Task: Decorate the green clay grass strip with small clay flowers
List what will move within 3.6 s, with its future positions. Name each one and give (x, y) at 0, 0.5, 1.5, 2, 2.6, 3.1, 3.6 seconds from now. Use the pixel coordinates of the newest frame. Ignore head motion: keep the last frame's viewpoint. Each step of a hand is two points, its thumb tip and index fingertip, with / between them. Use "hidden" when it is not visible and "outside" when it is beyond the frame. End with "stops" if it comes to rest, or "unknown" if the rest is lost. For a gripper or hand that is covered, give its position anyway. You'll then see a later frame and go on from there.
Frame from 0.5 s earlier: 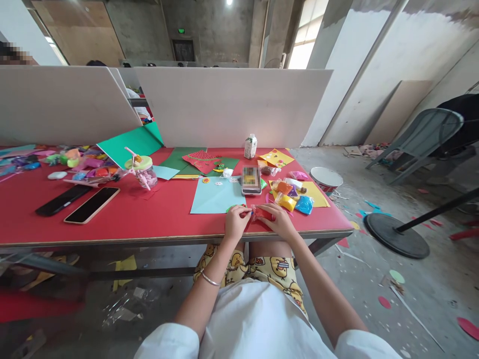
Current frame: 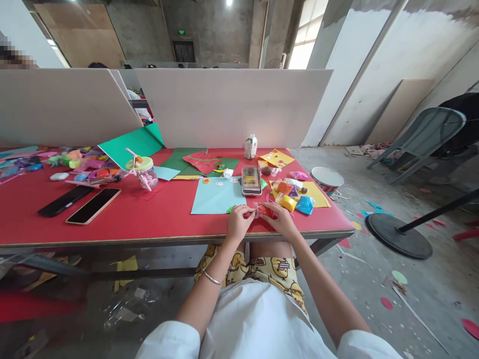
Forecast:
black smartphone in beige case: (94, 205) (94, 205) hidden hidden (183, 173) (187, 179) (189, 178)
left hand: (255, 211)/(253, 203) (254, 215)/(257, 213) unknown

